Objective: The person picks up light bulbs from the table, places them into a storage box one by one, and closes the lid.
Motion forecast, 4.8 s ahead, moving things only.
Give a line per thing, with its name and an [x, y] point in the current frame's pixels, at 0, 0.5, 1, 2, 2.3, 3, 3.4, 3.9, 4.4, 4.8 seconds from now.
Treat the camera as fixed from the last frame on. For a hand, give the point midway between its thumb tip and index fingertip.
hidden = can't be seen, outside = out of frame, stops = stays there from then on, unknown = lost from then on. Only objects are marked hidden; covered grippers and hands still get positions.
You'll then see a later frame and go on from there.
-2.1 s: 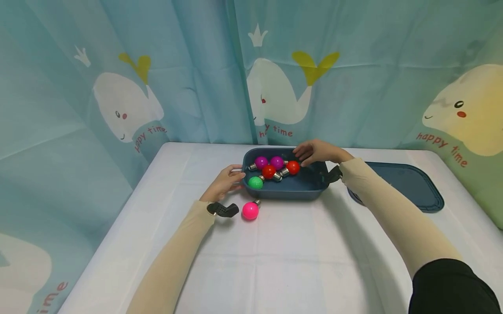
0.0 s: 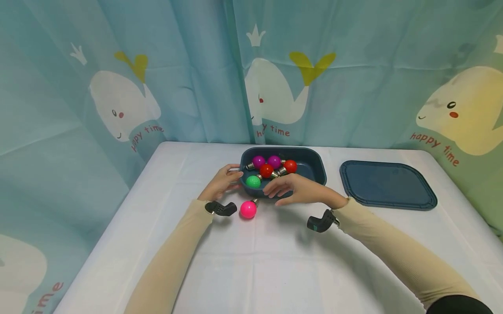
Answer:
pink light bulb: [248, 209] [248, 209] [248, 209] [248, 209] [248, 209] [246, 213] [250, 218] [254, 220] stops
right hand: [270, 200] [265, 205] [261, 205] [255, 209] [254, 210] [252, 211] [253, 216] [259, 217] stops

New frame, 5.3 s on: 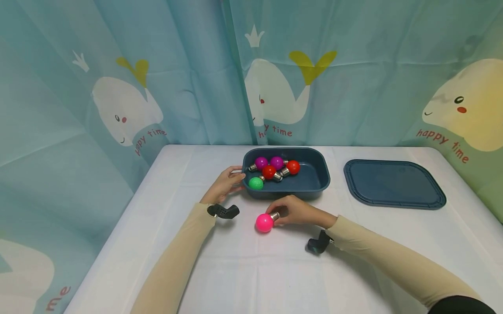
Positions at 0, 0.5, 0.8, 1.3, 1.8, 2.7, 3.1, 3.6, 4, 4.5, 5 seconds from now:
pink light bulb: [265, 222] [269, 224] [273, 224] [280, 224] [282, 222] [287, 212] [286, 206] [287, 196] [288, 182] [293, 166] [299, 162]
right hand: [270, 221] [274, 220] [278, 220] [284, 219] [287, 217] [291, 207] [291, 201] [293, 191] [294, 177] [300, 161] [302, 156]

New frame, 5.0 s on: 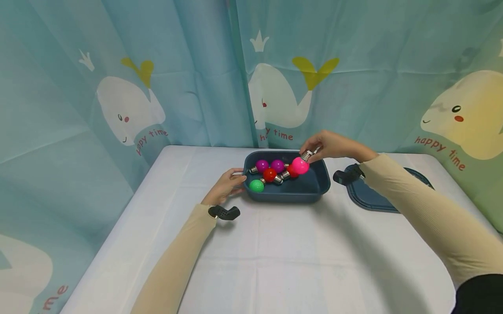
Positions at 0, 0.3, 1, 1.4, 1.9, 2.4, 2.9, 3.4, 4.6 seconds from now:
pink light bulb: [300, 165] [294, 168] [283, 176] [281, 178] [281, 182] [282, 184] [285, 188] [287, 186] [279, 187]
right hand: [304, 159] [298, 162] [287, 170] [285, 173] [284, 176] [285, 179] [288, 183] [293, 183] [286, 186]

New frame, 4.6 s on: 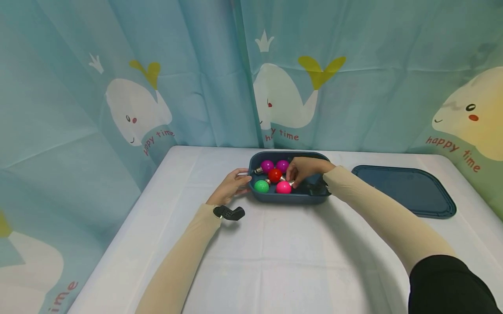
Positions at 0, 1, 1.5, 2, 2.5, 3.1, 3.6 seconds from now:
left hand: [250, 175] [250, 174] [250, 174] [249, 170] [257, 158] [305, 160] [344, 169]
right hand: [291, 186] [294, 185] [299, 178] [304, 171] [317, 165] [355, 160] [404, 160]

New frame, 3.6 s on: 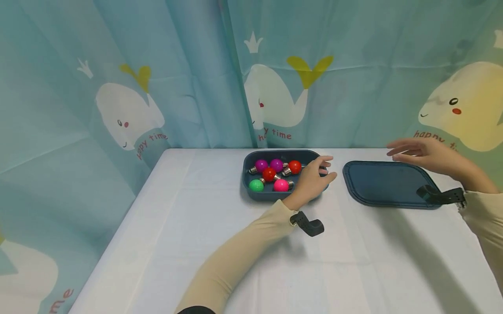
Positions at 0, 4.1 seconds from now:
dark blue box lid: [391, 184] [409, 174]
left hand: [335, 165] [360, 174]
right hand: [391, 155] [458, 174]

